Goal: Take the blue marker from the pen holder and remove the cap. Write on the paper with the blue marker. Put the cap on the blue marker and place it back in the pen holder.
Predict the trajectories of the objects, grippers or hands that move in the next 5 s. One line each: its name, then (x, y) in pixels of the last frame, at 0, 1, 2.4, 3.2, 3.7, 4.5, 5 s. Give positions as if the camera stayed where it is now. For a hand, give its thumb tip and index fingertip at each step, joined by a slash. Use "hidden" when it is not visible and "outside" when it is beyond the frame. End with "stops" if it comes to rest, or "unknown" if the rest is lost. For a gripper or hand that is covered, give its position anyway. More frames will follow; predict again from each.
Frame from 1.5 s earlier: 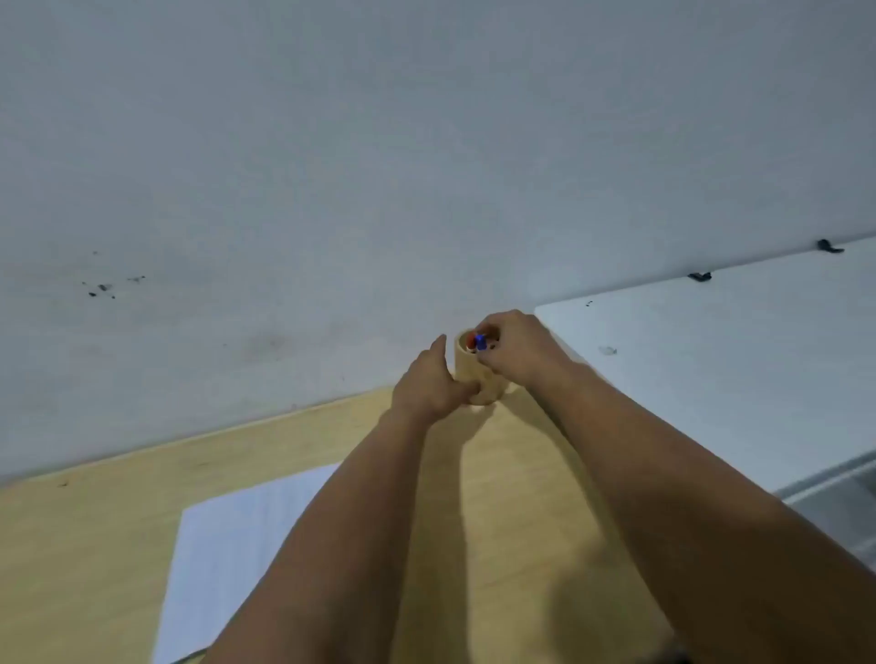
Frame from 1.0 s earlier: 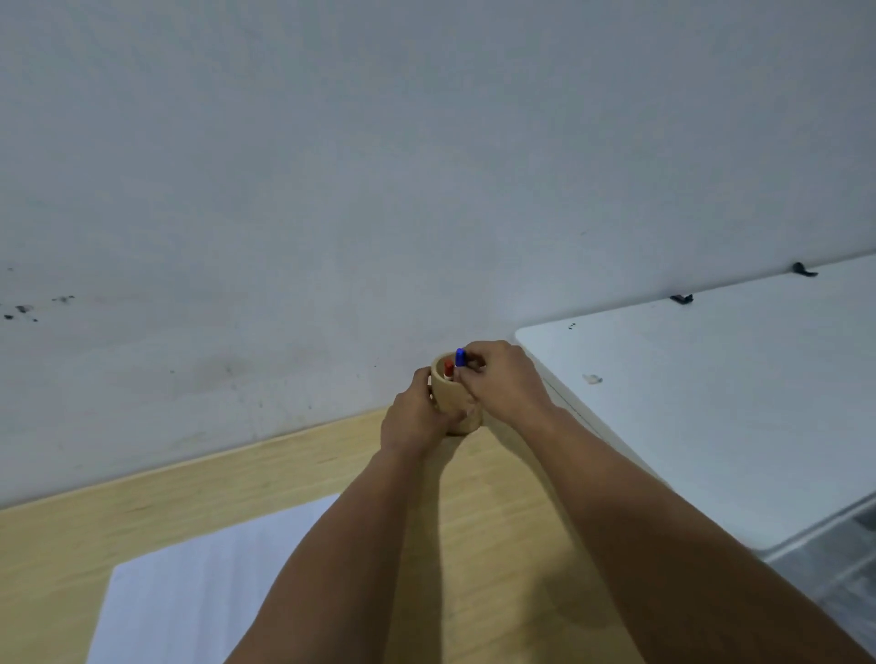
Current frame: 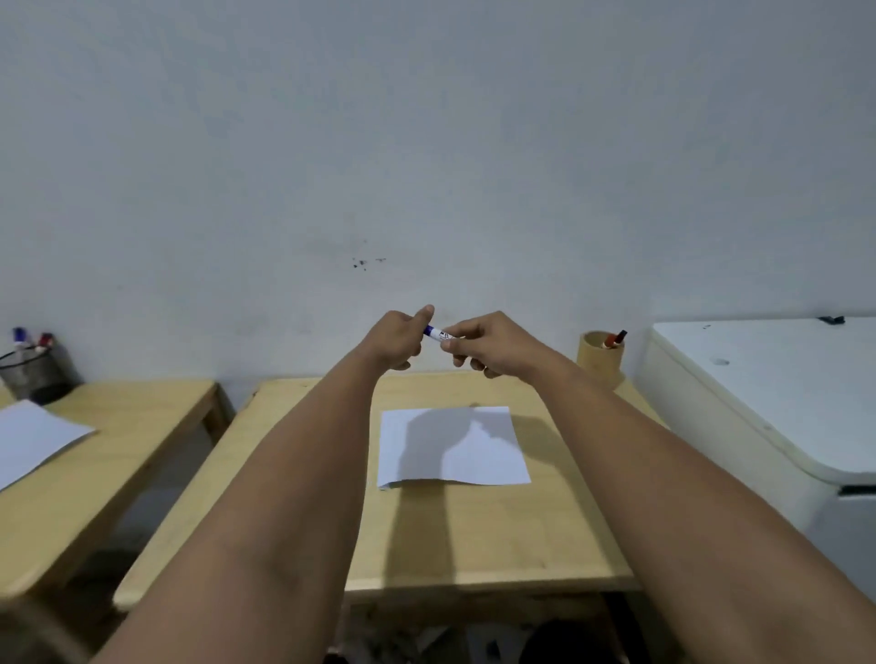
blue marker with white barrel: (445, 337) (468, 352) (408, 405) (403, 405) (423, 380) (413, 388) (486, 374)
blue marker cap: (427, 330) (342, 424) (342, 424) (342, 424) (339, 422) (389, 370) (477, 358)
left hand: (431, 307)/(425, 344) (356, 423)/(336, 419) (387, 476)/(366, 441) (388, 475)/(362, 442) (346, 424)/(347, 418) (380, 366)/(387, 363) (465, 356)/(474, 351)
right hand: (446, 343)/(437, 341) (450, 344)/(449, 352) (392, 403)/(394, 419) (385, 410)/(388, 424) (389, 377)/(399, 387) (416, 393)/(413, 382) (480, 376)/(482, 366)

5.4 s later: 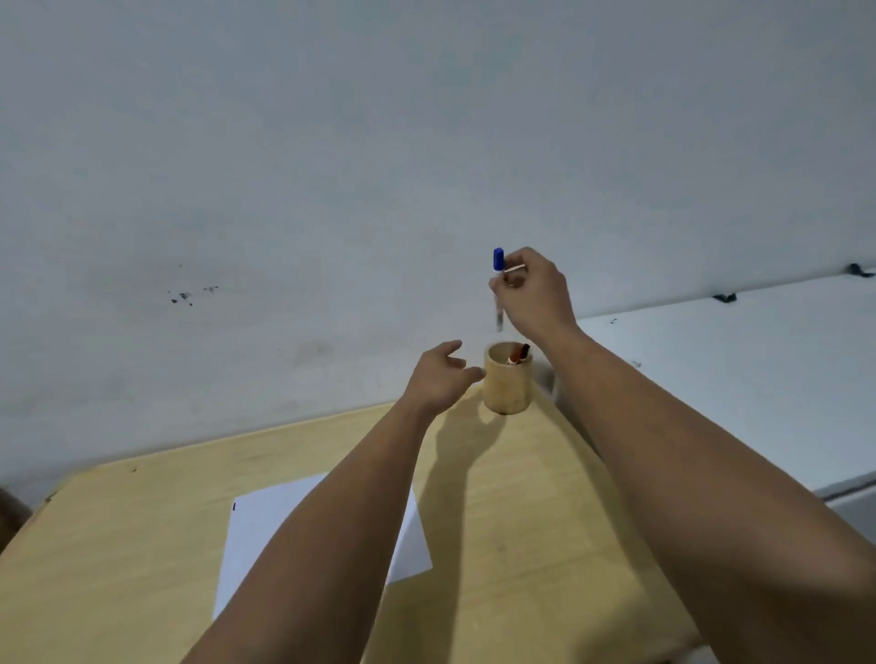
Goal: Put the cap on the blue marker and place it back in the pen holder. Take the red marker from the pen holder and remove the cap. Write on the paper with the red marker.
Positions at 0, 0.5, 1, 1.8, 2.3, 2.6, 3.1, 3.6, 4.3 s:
blue marker with white barrel: (500, 297) (515, 348) (503, 361) stops
blue marker cap: (498, 259) (514, 341) (504, 353) stops
red marker with white barrel: (511, 361) (508, 359) (505, 357) (505, 282) (289, 391) (246, 410) (294, 398) (290, 435) (268, 483)
red marker cap: (516, 353) (510, 349) (505, 345) (499, 254) (262, 388) (236, 427) (198, 483) (166, 531) (166, 531)
left hand: (483, 370)/(458, 341) (520, 386)/(492, 354) (518, 384)/(492, 355) (474, 365)/(458, 345) (263, 337)/(274, 396) (102, 402)/(106, 466) (192, 508)/(168, 517) (214, 592)/(228, 536) (228, 608)/(207, 549)
right hand: (496, 279)/(500, 272) (501, 339)/(511, 342) (514, 342)/(515, 346) (501, 269)/(500, 271) (272, 392)/(272, 401) (255, 421)/(241, 406) (272, 413)/(272, 401) (261, 437)/(254, 450) (228, 482)/(240, 508)

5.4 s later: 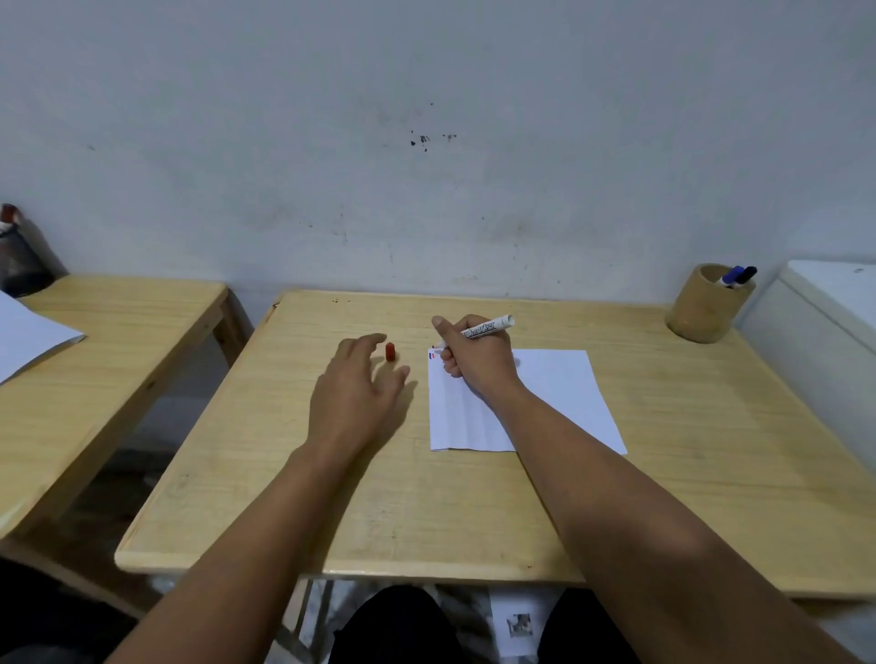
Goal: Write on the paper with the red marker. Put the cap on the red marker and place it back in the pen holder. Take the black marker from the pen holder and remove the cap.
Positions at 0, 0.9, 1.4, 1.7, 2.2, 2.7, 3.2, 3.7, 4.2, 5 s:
red marker with white barrel: (478, 331) (503, 330) (560, 315) (606, 335) (791, 210) (761, 251) (737, 284) (722, 279) (708, 274) (708, 274)
red marker cap: (390, 352) (468, 296) (546, 294) (597, 319) (815, 160) (739, 255) (740, 272) (708, 262) stops
black marker with white barrel: (747, 284) (747, 284) (747, 284) (747, 284) (747, 284) (742, 283) (737, 282) (733, 280) (845, 191) (536, 253)
black marker cap: (746, 274) (746, 274) (746, 274) (746, 274) (746, 274) (746, 274) (740, 272) (734, 269) (847, 155) hidden
left hand: (407, 365)/(387, 339) (466, 279)/(468, 284) (550, 282)/(550, 291) (599, 315)/(605, 318) (713, 291)/(681, 261) (741, 314)/(709, 279) (747, 309)/(713, 281) (743, 307)/(709, 284) (719, 281)/(689, 263) (415, 233)/(399, 289)
right hand: (434, 320)/(455, 343) (513, 342)/(507, 315) (575, 331)/(567, 310) (613, 342)/(611, 333) (812, 184)/(805, 178) (744, 241)/(736, 247) (755, 272)/(740, 262) (728, 274)/(733, 269) (841, 176)/(837, 170) (535, 266)/(518, 250)

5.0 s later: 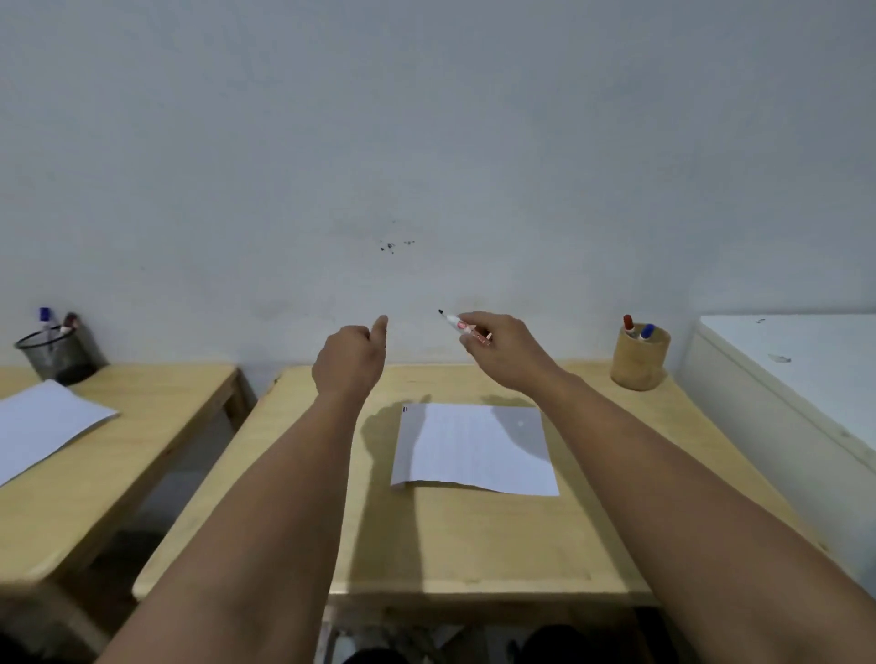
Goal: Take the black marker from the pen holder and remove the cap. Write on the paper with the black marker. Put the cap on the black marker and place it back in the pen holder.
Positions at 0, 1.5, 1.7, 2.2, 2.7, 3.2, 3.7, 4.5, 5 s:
black marker with white barrel: (464, 326) (454, 394) (441, 381) (438, 398) (434, 399) (443, 396) (442, 389) (440, 380) (461, 374)
black marker cap: hidden (362, 410) (362, 410) (362, 410) (362, 410) (362, 410) (365, 407) (411, 349) (440, 354)
left hand: (377, 317)/(368, 359) (408, 480)/(403, 442) (406, 478)/(403, 440) (409, 474)/(391, 436) (408, 474)/(391, 435) (409, 473)/(391, 436) (366, 409)/(369, 402) (399, 341)/(409, 335) (430, 344)/(439, 340)
right hand: (466, 335)/(455, 324) (439, 384)/(428, 381) (423, 372)/(419, 389) (423, 395)/(426, 413) (414, 401)/(417, 416) (421, 393)/(424, 412) (404, 380)/(419, 400) (444, 387)/(438, 372) (465, 383)/(459, 367)

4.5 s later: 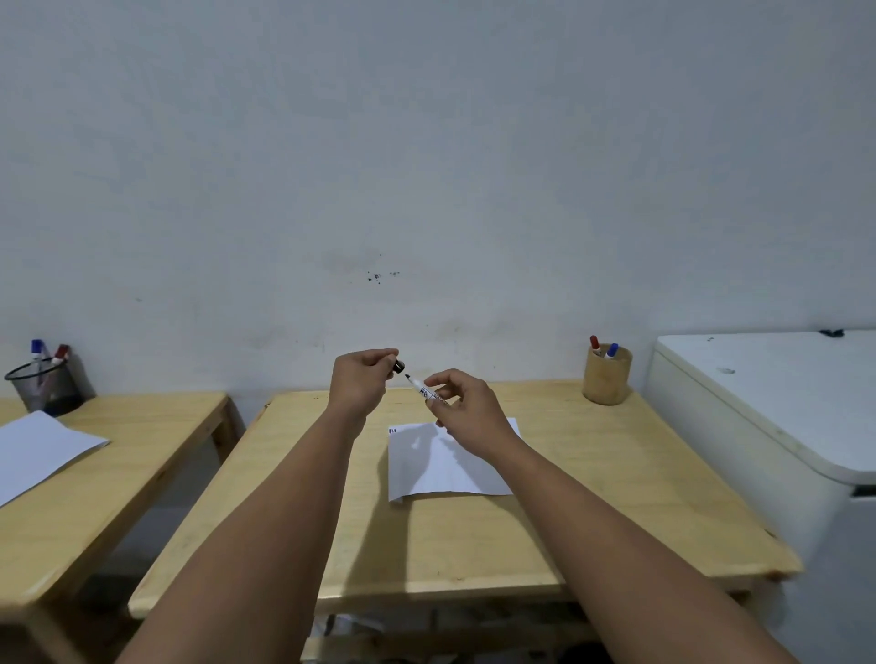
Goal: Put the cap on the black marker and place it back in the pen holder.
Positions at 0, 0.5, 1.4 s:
black marker with white barrel: (426, 392) (444, 386) (629, 317)
black marker cap: (398, 366) (425, 369) (636, 282)
left hand: (388, 358)/(397, 354) (416, 361)/(424, 357) (593, 370)/(568, 331)
right hand: (430, 400)/(423, 386) (448, 395)/(443, 381) (632, 302)/(632, 295)

